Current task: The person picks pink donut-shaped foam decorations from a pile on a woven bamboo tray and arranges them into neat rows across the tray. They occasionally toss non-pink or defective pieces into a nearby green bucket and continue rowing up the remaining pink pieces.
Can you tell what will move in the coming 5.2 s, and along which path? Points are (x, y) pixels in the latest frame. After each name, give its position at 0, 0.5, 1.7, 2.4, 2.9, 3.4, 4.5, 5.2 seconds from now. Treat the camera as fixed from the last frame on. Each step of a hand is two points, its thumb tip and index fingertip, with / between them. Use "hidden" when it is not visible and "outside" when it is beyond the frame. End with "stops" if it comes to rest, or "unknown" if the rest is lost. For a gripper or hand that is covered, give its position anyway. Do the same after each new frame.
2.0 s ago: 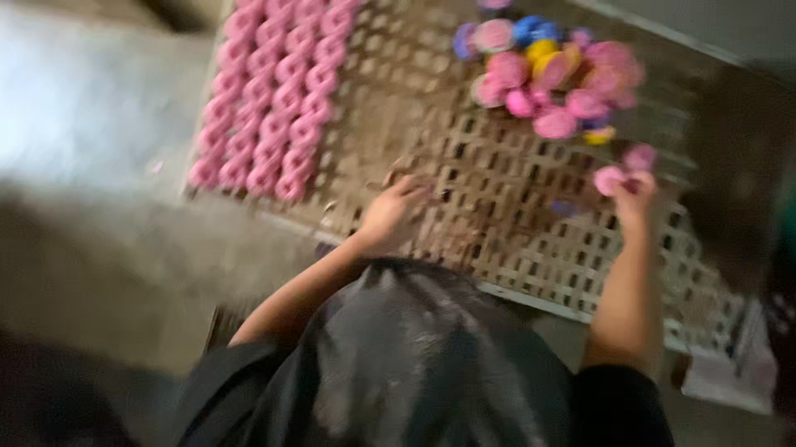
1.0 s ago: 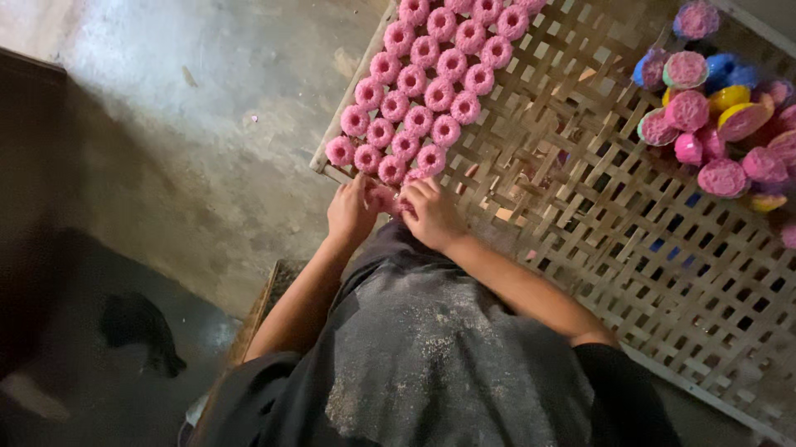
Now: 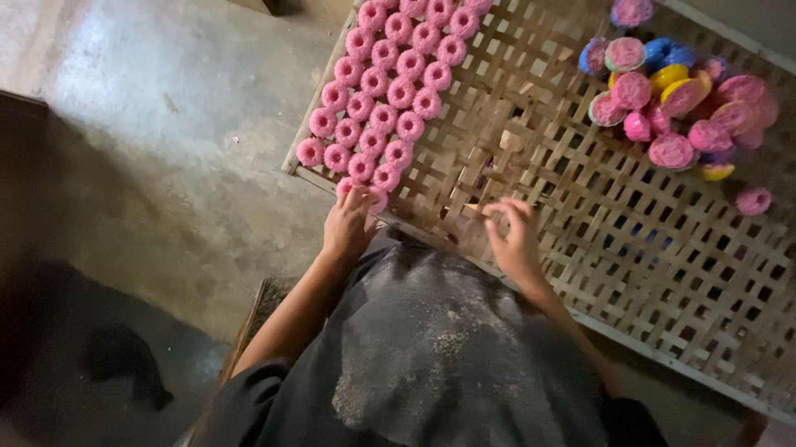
blue plastic mold: (658, 52) (658, 52) (658, 52) (601, 123) (685, 168) (776, 256) hidden hidden
blue plastic mold: (679, 58) (679, 58) hidden (561, 172) (623, 160) outside hidden hidden
yellow plastic mold: hidden hidden hidden (716, 191) (716, 191) (716, 191) (730, 231) (749, 197)
blue plastic mold: (595, 56) (595, 56) (526, 126) (542, 137) stops
left hand: (374, 216)/(374, 196) (406, 207)/(404, 188) (569, 154)/(567, 119) (542, 166)/(566, 144) (609, 177)/(629, 131) (633, 238)/(653, 187) (614, 137)/(613, 125) (647, 210)/(642, 185)
right hand: (486, 221)/(491, 208) (588, 218)/(590, 212) (653, 171)/(681, 140) (604, 140)/(619, 104) (665, 178)/(712, 148) outside (691, 232)/(727, 232) (682, 221)/(754, 208)

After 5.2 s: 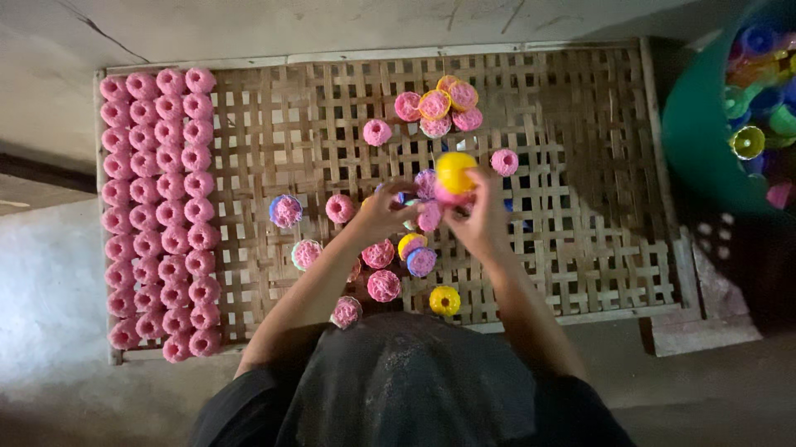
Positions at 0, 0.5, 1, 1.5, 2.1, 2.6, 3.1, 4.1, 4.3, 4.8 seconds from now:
yellow plastic mold: (455, 171) (476, 193) hidden hidden hidden hidden hidden hidden hidden hidden
yellow plastic mold: (380, 199) (381, 206) (371, 203) (342, 209) (388, 206) (356, 202) (367, 208) (453, 144) (494, 140) hidden
blue plastic mold: (393, 185) (387, 187) (380, 190) (362, 198) (412, 197) (430, 162) hidden hidden hidden hidden
blue plastic mold: (428, 184) (428, 184) (428, 184) (448, 153) (793, 65) hidden hidden hidden hidden hidden
left hand: (421, 209)/(414, 188) (394, 219)/(377, 182) (373, 218)/(364, 186) (339, 203)/(356, 190) (382, 204)/(403, 182) (371, 205)/(375, 184) (373, 199)/(373, 186) (365, 204)/(339, 173) (356, 224)/(342, 184) (394, 204)/(383, 174)
right hand: (443, 205)/(467, 175) (474, 197)/(475, 188) (469, 169)/(465, 163) (441, 175)/(453, 155) (630, 113)/(670, 101) (426, 190)/(439, 176) (635, 117)/(662, 99) (452, 172)/(472, 161) (498, 157)/(516, 152) (441, 213)/(439, 196)

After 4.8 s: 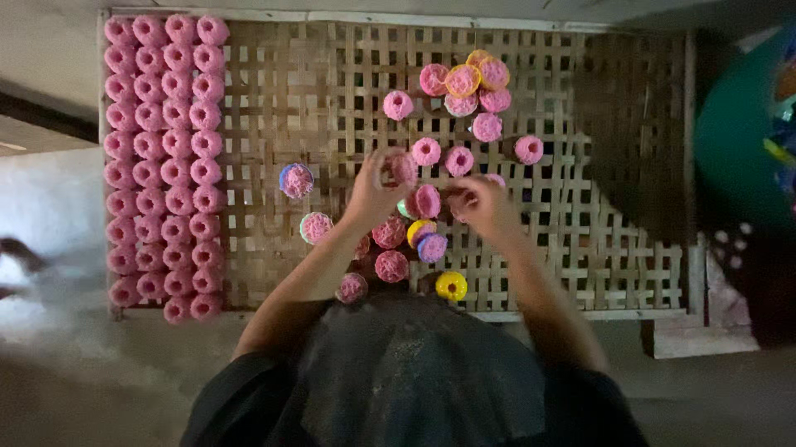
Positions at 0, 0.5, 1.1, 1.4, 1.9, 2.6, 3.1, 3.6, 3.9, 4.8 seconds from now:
mint green plastic mold: (405, 205) (412, 198) (410, 216) (421, 227) (437, 243) hidden hidden outside hidden hidden
pink plastic mold: (427, 201) (432, 213) (457, 216) (442, 235) (500, 227) hidden hidden outside hidden hidden
yellow plastic mold: (420, 232) (420, 232) (420, 232) (420, 232) (420, 232) (393, 254) (390, 234) (396, 188) (405, 203) (414, 216)
blue plastic mold: (432, 248) (432, 248) (432, 248) (432, 248) (432, 248) (428, 251) (425, 253) (434, 217) (433, 225) (480, 215)
left hand: (408, 184)/(400, 152) (413, 210)/(401, 186) (411, 220)/(409, 180) (413, 222)/(410, 211) (395, 214)/(397, 193) (392, 269)/(395, 234) (392, 237)/(392, 215) (388, 190)/(401, 182) (395, 195)/(408, 184) (420, 225)/(419, 195)
right hand: (457, 198)/(457, 180) (420, 223)/(426, 189) (453, 237)/(462, 208) (432, 244)/(444, 218) (497, 226)/(513, 214) (424, 258)/(422, 221) (410, 271)/(409, 240) (668, 157)/(727, 132) (446, 216)/(435, 210) (458, 218)/(479, 204)

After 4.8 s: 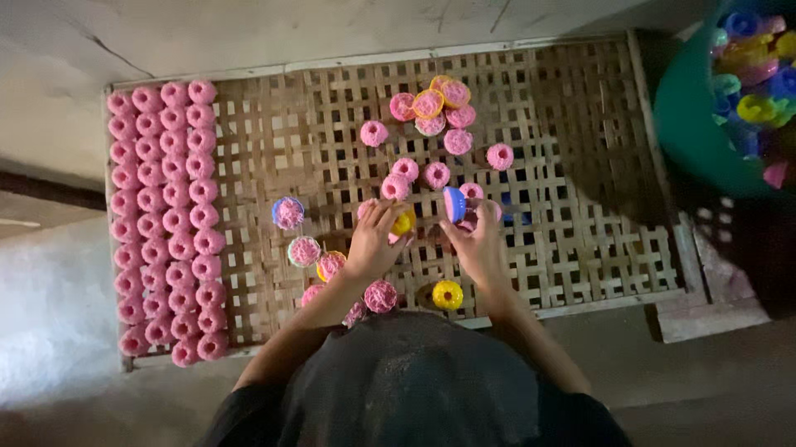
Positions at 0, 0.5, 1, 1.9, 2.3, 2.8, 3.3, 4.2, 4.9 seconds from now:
yellow plastic mold: (402, 222) (409, 212) (724, 116) hidden hidden hidden hidden hidden hidden
pink plastic mold: hidden hidden (473, 246) (449, 217) (474, 206) (444, 223) (684, 142) hidden hidden
pink plastic mold: hidden hidden hidden (375, 240) (373, 234) (394, 213) (670, 148) hidden hidden
yellow plastic mold: (428, 103) (428, 103) (428, 103) (428, 103) (428, 103) (428, 103) (428, 103) (417, 125) (367, 174)
left hand: (410, 233)/(404, 204) (420, 231)/(409, 194) (433, 252)/(432, 215) (377, 248)/(375, 221) (376, 239)/(374, 215) (390, 223)/(393, 199) (431, 226)/(431, 198) (416, 139)/(408, 115) (358, 183)/(364, 160)
right hand: (445, 221)/(462, 205) (442, 221)/(454, 203) (716, 126)/(705, 109) (450, 230)/(456, 192) (463, 218)/(482, 196) (434, 235)/(452, 210) (699, 144)/(670, 154) (463, 128)/(458, 116) (429, 167)/(424, 142)

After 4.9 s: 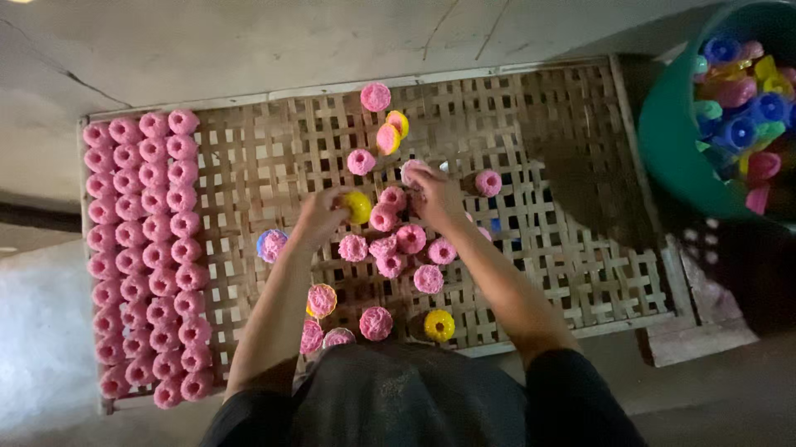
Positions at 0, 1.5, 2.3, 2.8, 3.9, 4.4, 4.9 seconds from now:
yellow plastic mold: (388, 138) (388, 138) (474, 154) (794, 93) hidden hidden hidden
yellow plastic mold: (398, 123) (398, 123) (395, 181) (413, 204) (467, 198) outside hidden
pink plastic mold: (376, 96) (376, 96) (376, 96) (376, 96) (376, 96) (376, 96) (422, 148)
left hand: (347, 212)/(353, 188) (416, 244)/(422, 214) (404, 197)/(397, 170) (426, 223)/(420, 190) (408, 215)/(400, 169) (363, 133)/(362, 102) (415, 170)/(408, 141)
right hand: (419, 195)/(413, 171) (493, 97)/(488, 93) (454, 174)/(464, 161) (644, 136)/(627, 124) (453, 222)/(470, 204) (698, 158)/(755, 157) (442, 204)/(438, 196)

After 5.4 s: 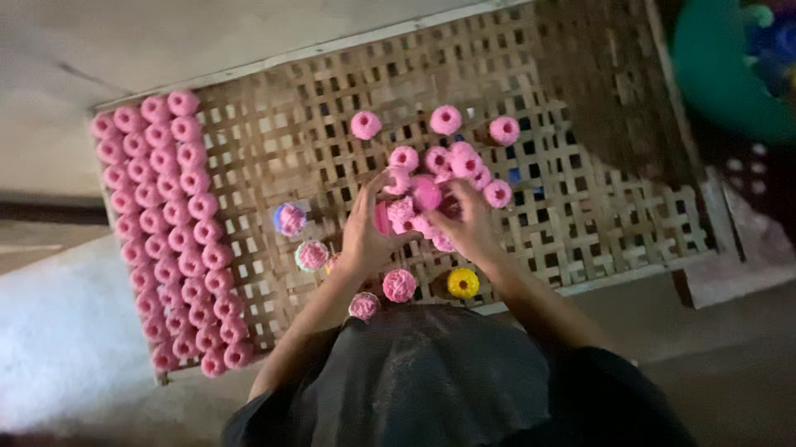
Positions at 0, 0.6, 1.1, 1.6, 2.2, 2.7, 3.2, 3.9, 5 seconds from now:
blue plastic mold: (290, 220) (290, 220) (292, 207) (366, 221) hidden hidden hidden hidden hidden
mint green plastic mold: (312, 256) (312, 256) (312, 256) (312, 256) (316, 237) (450, 202) (689, 67) hidden hidden
yellow plastic mold: (338, 268) (338, 268) (338, 268) (338, 268) (338, 268) (346, 258) (353, 249) (473, 198) hidden
pink plastic mold: (399, 286) (399, 286) (399, 286) (399, 286) (399, 286) (399, 286) (399, 286) (405, 285) (492, 170)
pink plastic mold: (388, 217) (456, 229) hidden hidden hidden hidden hidden hidden hidden
left hand: (413, 230)/(385, 177) (464, 268)/(437, 202) (315, 209)/(279, 185) (367, 261)/(336, 210) (333, 247)/(316, 215) (391, 271)/(374, 213) (366, 266)/(351, 227) (409, 297)/(413, 260) (346, 314)/(346, 276)
right hand: (432, 207)/(440, 191) (469, 219)/(454, 206) (608, 39)/(585, 35) (375, 224)/(380, 211) (716, 66)/(679, 52) (442, 222)/(458, 203) (673, 107)/(654, 91) (455, 216)/(480, 201) (484, 186)/(504, 172)

